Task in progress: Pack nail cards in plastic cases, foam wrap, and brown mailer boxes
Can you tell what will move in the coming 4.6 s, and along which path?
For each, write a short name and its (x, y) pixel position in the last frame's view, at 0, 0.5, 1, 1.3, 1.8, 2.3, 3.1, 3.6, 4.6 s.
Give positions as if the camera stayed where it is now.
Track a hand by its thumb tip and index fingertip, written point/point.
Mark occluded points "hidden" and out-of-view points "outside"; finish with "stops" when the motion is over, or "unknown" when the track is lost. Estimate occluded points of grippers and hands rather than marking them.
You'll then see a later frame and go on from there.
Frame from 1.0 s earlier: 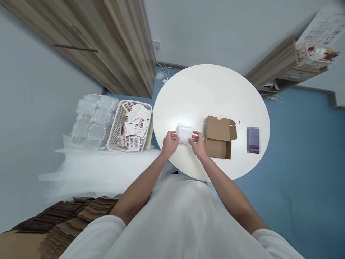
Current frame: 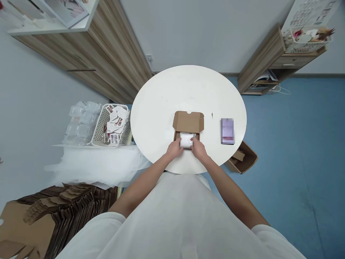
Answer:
white foam-wrapped packet: (187, 140) (184, 140) (174, 140) (174, 140) (174, 140) (174, 140) (174, 140) hidden hidden
brown cardboard mailer box: (188, 131) (188, 131) (188, 131) (184, 132) (180, 132) (179, 131) (176, 139) (176, 141) (178, 142)
left hand: (182, 148)/(182, 139) (182, 149)/(182, 141) (173, 141)/(173, 138) (170, 139)/(173, 141) (157, 125)/(163, 128) (157, 120)/(167, 124) (158, 127)/(167, 130) (166, 137)/(168, 132) (168, 143)/(165, 140)
right hand: (193, 147)/(190, 141) (193, 148)/(189, 145) (202, 143)/(203, 139) (196, 143)/(194, 140) (198, 128)/(196, 129) (197, 121)/(189, 124) (196, 130)/(188, 133) (187, 140)/(189, 137) (186, 144)/(191, 146)

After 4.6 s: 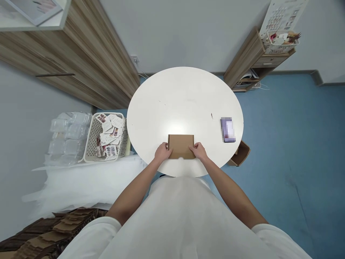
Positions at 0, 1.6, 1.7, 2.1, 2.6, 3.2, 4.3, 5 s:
left hand: (172, 148)/(168, 145) (170, 146)/(167, 138) (170, 146)/(166, 137) (170, 147)/(168, 137) (170, 147)/(169, 138) (168, 143)/(168, 140) (168, 147)/(168, 142) (180, 156)/(171, 148)

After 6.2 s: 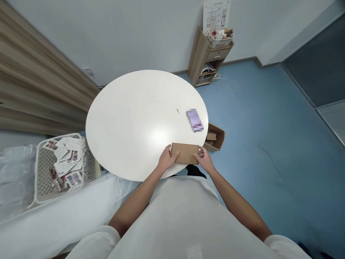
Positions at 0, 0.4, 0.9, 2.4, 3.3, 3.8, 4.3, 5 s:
brown cardboard mailer box: (185, 153) (225, 141) (236, 131) hidden hidden hidden hidden hidden
card of purple nails: hidden hidden hidden hidden hidden (80, 176) (66, 182) (120, 162)
left hand: (179, 152)/(172, 146) (222, 140)/(213, 136) (232, 135)/(224, 131) (105, 196)/(105, 192) (69, 183)/(70, 177) (74, 182)/(76, 174) (60, 183)/(56, 176) (117, 164)/(101, 145)
right hand: (195, 154)/(198, 147) (234, 145)/(235, 142) (244, 144)/(245, 142) (115, 178)/(117, 176) (70, 192)/(74, 182) (84, 188)/(86, 180) (69, 190)/(72, 184) (125, 160)/(130, 160)

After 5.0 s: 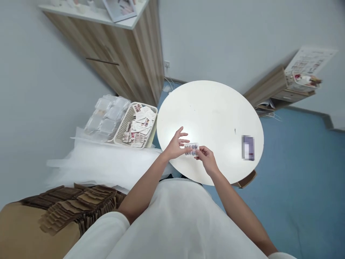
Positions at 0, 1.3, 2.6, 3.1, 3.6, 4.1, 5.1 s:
card of purple nails: (191, 150) (179, 143) (175, 141) (175, 140) (169, 133) stops
left hand: (191, 149)/(184, 128) (175, 150)/(174, 143) (169, 150)/(171, 145) (170, 151)/(173, 146) (167, 146)/(168, 139) (166, 144)/(166, 138) (169, 148)/(170, 142)
right hand: (197, 150)/(196, 152) (183, 143)/(183, 141) (180, 148)/(180, 142) (176, 154)/(177, 147) (170, 146)/(171, 141) (170, 145)/(170, 140) (177, 149)/(177, 143)

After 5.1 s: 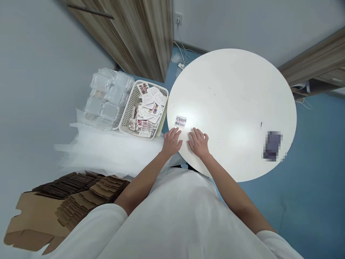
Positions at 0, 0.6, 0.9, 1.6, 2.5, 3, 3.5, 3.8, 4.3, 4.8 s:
clear hinged plastic case: hidden hidden hidden hidden (111, 112) (113, 120) (171, 162) (206, 169) (248, 166) (258, 165)
left hand: (182, 140)/(182, 132) (183, 172)/(183, 165) (165, 189)/(165, 180) (128, 175)/(124, 161) (114, 123)/(105, 114) (106, 124)/(100, 119) (160, 159)/(155, 150) (200, 166)/(193, 155) (246, 163)/(237, 153) (249, 176)/(254, 153)
right hand: (191, 141)/(190, 134) (200, 166)/(196, 163) (186, 174)/(185, 174) (141, 161)/(142, 154) (117, 116)/(125, 110) (117, 127)/(124, 119) (170, 174)/(178, 163) (206, 181)/(218, 168) (243, 173)/(248, 162) (277, 177)/(256, 162)

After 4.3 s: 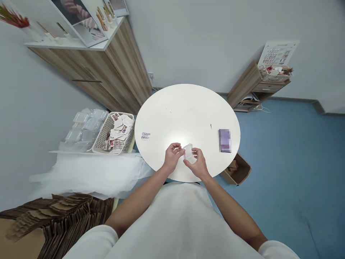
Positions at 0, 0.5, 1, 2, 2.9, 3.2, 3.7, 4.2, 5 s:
clear hinged plastic case: (189, 153) (195, 150) (187, 150) (190, 147) (190, 145) (190, 144) (186, 149) (185, 150) (185, 146)
left hand: (184, 150)/(180, 145) (192, 162)/(192, 143) (181, 159)/(185, 143) (185, 157)/(185, 137) (182, 158)/(183, 154) (183, 157)/(184, 153) (181, 157)/(180, 149) (180, 158)/(180, 151) (182, 156)/(180, 149)
right hand: (186, 160)/(192, 151) (203, 153)/(195, 149) (190, 160)/(190, 145) (193, 158)/(193, 143) (200, 134)/(194, 144) (201, 136)/(193, 141) (192, 156)/(193, 150) (189, 157)/(192, 151) (189, 155)/(191, 149)

